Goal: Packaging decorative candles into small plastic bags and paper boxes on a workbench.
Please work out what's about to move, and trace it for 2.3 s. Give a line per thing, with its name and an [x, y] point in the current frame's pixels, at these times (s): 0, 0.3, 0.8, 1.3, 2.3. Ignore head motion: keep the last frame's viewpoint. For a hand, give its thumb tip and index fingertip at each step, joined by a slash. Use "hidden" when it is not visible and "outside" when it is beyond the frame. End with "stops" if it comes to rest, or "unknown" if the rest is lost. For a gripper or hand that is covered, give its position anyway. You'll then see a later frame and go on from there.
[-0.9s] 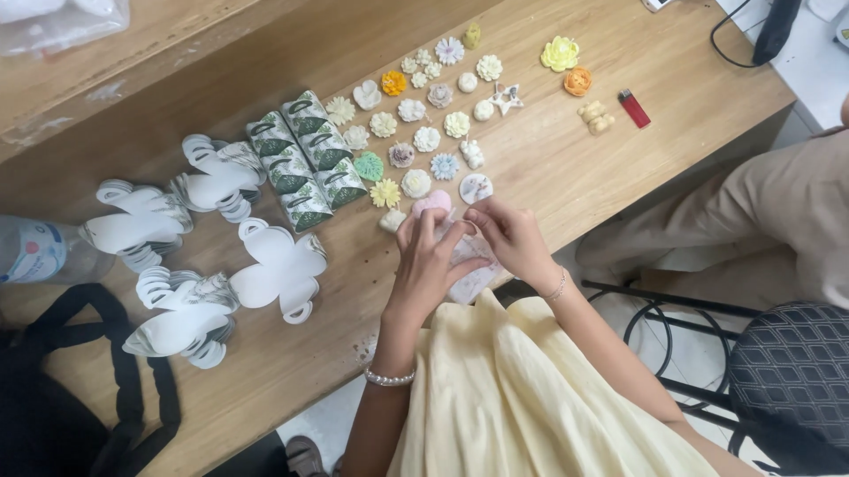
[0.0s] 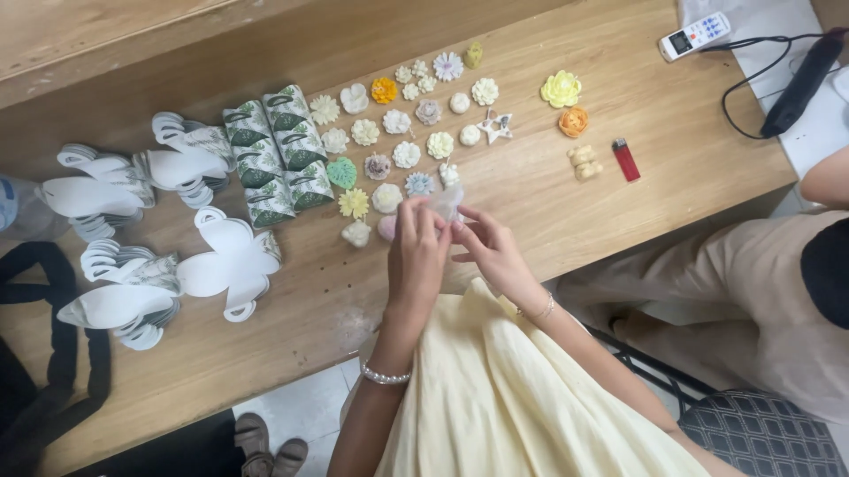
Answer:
small clear plastic bag: [447, 211] [464, 211] [461, 254] [439, 298] [389, 286]
left hand: [452, 223]/[436, 224] [490, 254]/[479, 231] [473, 299]/[445, 214] [434, 325]/[425, 267] [416, 300]/[370, 262]
right hand: [460, 225]/[453, 213] [473, 219]/[464, 213] [460, 252]/[458, 230] [457, 301]/[434, 286] [433, 204]/[436, 180]

